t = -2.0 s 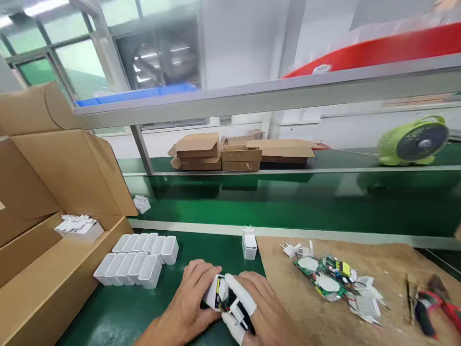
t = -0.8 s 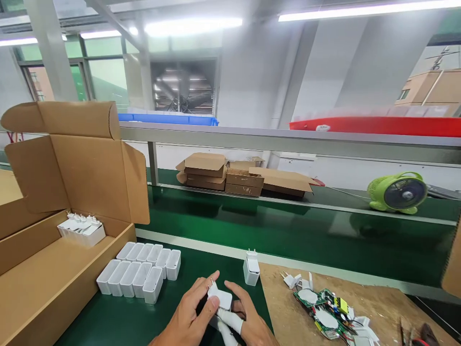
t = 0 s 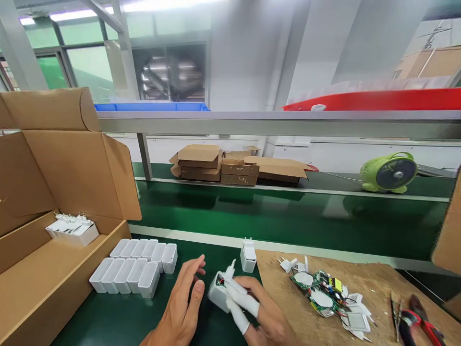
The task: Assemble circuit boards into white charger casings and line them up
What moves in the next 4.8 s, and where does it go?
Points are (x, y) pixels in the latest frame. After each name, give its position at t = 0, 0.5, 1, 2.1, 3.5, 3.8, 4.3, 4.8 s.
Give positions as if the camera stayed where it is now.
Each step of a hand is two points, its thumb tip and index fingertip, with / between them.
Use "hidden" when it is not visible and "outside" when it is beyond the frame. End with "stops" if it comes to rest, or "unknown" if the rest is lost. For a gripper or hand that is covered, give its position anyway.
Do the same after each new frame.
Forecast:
white charger casing: (220, 292) (218, 299) (214, 302) (224, 301) (221, 298) (222, 295) stops
left hand: (198, 279)/(205, 258) (205, 294)/(212, 266) (207, 289)/(209, 285) (223, 317)/(211, 269) (233, 339)/(230, 286) (215, 310)/(212, 269) (222, 322)/(215, 271) (224, 321)/(216, 274)
right hand: (237, 306)/(220, 290) (239, 314)/(217, 303) (231, 316)/(215, 300) (230, 291)/(219, 292) (242, 333)/(223, 313) (243, 321)/(221, 300) (235, 312)/(222, 290) (234, 289)/(223, 285)

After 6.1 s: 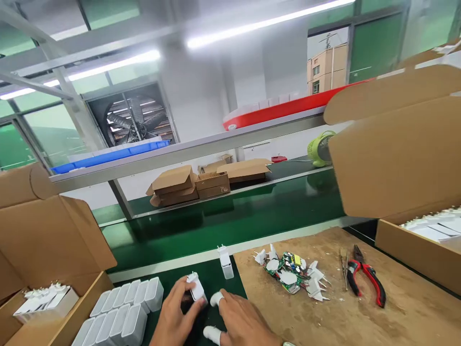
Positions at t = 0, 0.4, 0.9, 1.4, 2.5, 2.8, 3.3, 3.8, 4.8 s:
white charger casing: (196, 289) (218, 267) stops
white charger casing: (154, 293) (154, 293) (152, 293) (195, 310) (192, 304) (193, 307) (192, 303) (192, 302) (196, 306)
circuit board with plug: (273, 266) (273, 266) (273, 266) (274, 268) (225, 320) (220, 324) (212, 301) (205, 301) (207, 304)
left hand: (201, 298)/(198, 288) (217, 275)/(215, 263) (153, 295)/(151, 293) (200, 319)/(200, 318) (191, 318)/(189, 282) (191, 324)/(189, 280) (193, 320)/(185, 279) (188, 312)/(186, 279) (190, 318)/(191, 284)
right hand: (218, 334)/(214, 310) (214, 324)/(217, 322) (214, 330)/(215, 322) (262, 292)/(258, 284) (217, 334)/(222, 313) (230, 331)/(216, 299) (226, 314)/(206, 289) (227, 319)/(203, 287) (230, 324)/(210, 306)

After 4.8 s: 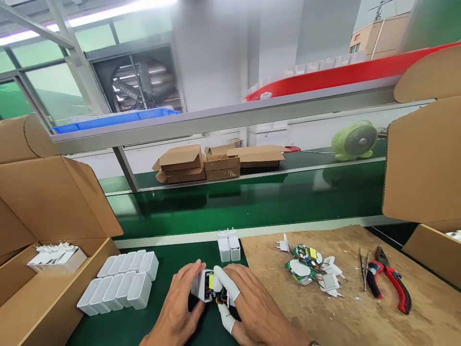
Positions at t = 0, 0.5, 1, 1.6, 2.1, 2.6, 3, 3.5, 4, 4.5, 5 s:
white charger casing: (202, 284) (203, 286) (206, 293) (206, 299) (209, 297) (207, 291) (207, 291) (208, 295) (210, 287) (212, 280) (216, 290)
left hand: (195, 295)/(200, 264) (196, 296)/(202, 265) (208, 298)/(205, 265) (198, 272)/(209, 275) (201, 278)/(200, 254) (182, 271)/(184, 249) (195, 287)/(202, 262) (197, 283)/(204, 277) (216, 308)/(196, 261) (211, 299)/(201, 263) (208, 303)/(215, 277)
right hand: (239, 309)/(219, 289) (237, 311)/(217, 290) (228, 296)/(214, 281) (230, 309)/(207, 295) (234, 324)/(206, 300) (228, 303)/(206, 292) (234, 306)/(209, 298) (219, 301)/(207, 289) (216, 279)/(212, 276) (215, 281)/(217, 272) (219, 300)/(219, 280)

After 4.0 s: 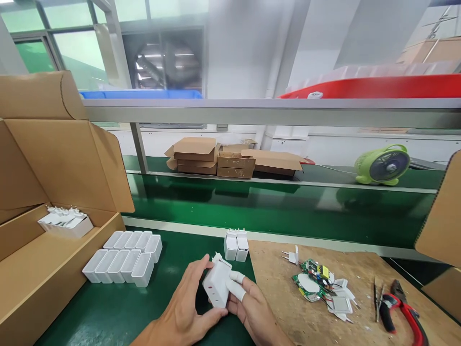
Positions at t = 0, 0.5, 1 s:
left hand: (222, 308)/(207, 257) (216, 297)/(213, 260) (209, 299)/(223, 276)
right hand: (225, 279)/(217, 273) (223, 280)/(222, 270) (221, 299)/(223, 279)

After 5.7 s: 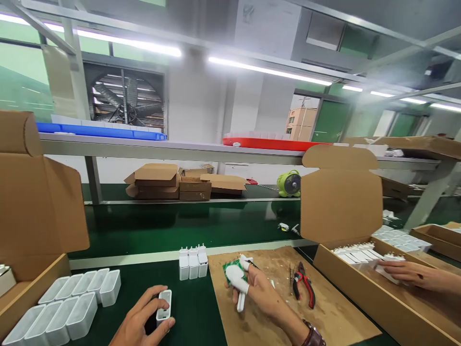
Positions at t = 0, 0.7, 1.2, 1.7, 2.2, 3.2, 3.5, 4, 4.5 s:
white charger casing: (164, 307) (159, 301) (160, 302) (167, 299) (169, 303) (174, 305) (174, 304) (174, 300) (176, 304)
circuit board with plug: (234, 273) (193, 319) (188, 302) (182, 292) (180, 299) (180, 302) hidden hidden hidden
left hand: (170, 314)/(168, 312) (162, 314)/(165, 281) (162, 322)/(162, 277) (166, 311)/(168, 273) (163, 314)/(171, 276) (171, 322)/(176, 278) (171, 311)/(173, 278) (173, 304)/(173, 270) (169, 285)/(166, 295)
right hand: (225, 281)/(222, 272) (206, 336)/(190, 302) (199, 316)/(184, 292) (199, 304)/(186, 282) (200, 315)/(184, 289) (186, 321)/(185, 281) (194, 302)/(181, 287) (190, 305)/(175, 304) (191, 313)/(171, 303)

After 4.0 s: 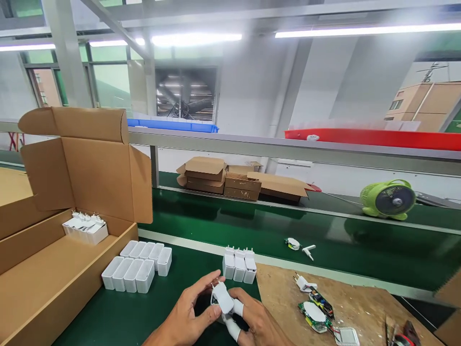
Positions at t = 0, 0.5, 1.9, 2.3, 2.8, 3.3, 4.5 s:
left hand: (220, 310)/(219, 273) (215, 287)/(211, 296) (201, 273)/(202, 260) (204, 280)/(210, 266) (210, 291)/(214, 267) (219, 315)/(225, 286) (229, 325)/(219, 278)
right hand: (235, 319)/(220, 310) (234, 326)/(215, 305) (234, 320)/(217, 305) (234, 321)/(217, 308) (237, 317)/(221, 304) (239, 326)/(221, 316) (236, 293)/(220, 295)

